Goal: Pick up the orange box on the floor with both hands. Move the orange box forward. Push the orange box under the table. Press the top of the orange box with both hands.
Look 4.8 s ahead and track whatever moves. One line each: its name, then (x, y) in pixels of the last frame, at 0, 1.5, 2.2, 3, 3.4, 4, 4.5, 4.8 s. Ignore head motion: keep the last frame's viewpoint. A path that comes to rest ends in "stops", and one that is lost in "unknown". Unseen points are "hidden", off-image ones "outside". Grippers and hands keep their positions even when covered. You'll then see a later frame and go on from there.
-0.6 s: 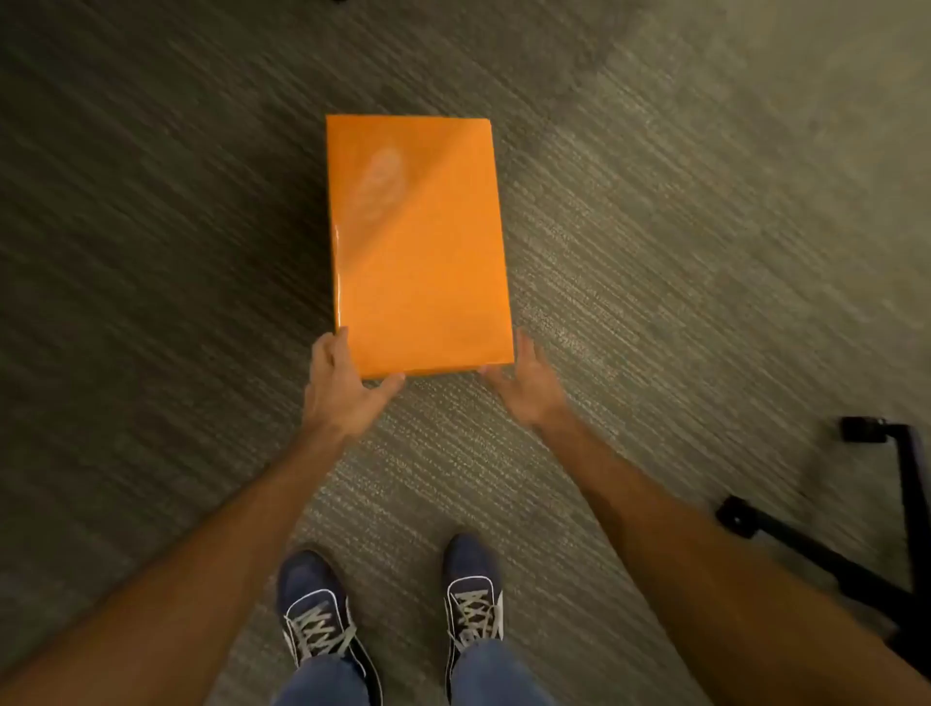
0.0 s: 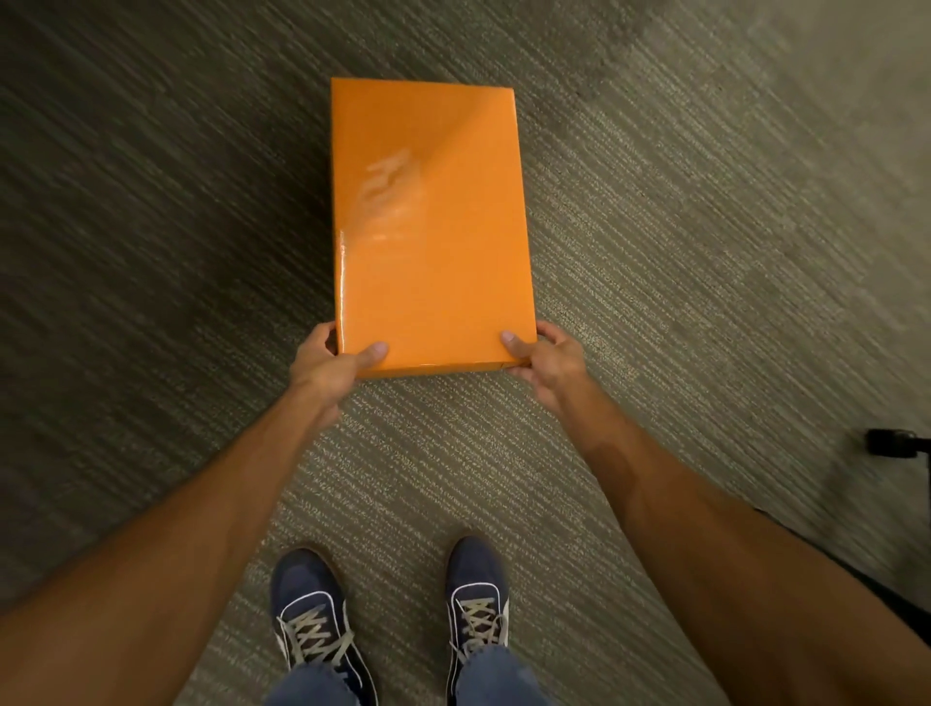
orange box: (432, 229) hidden hidden outside outside outside outside outside

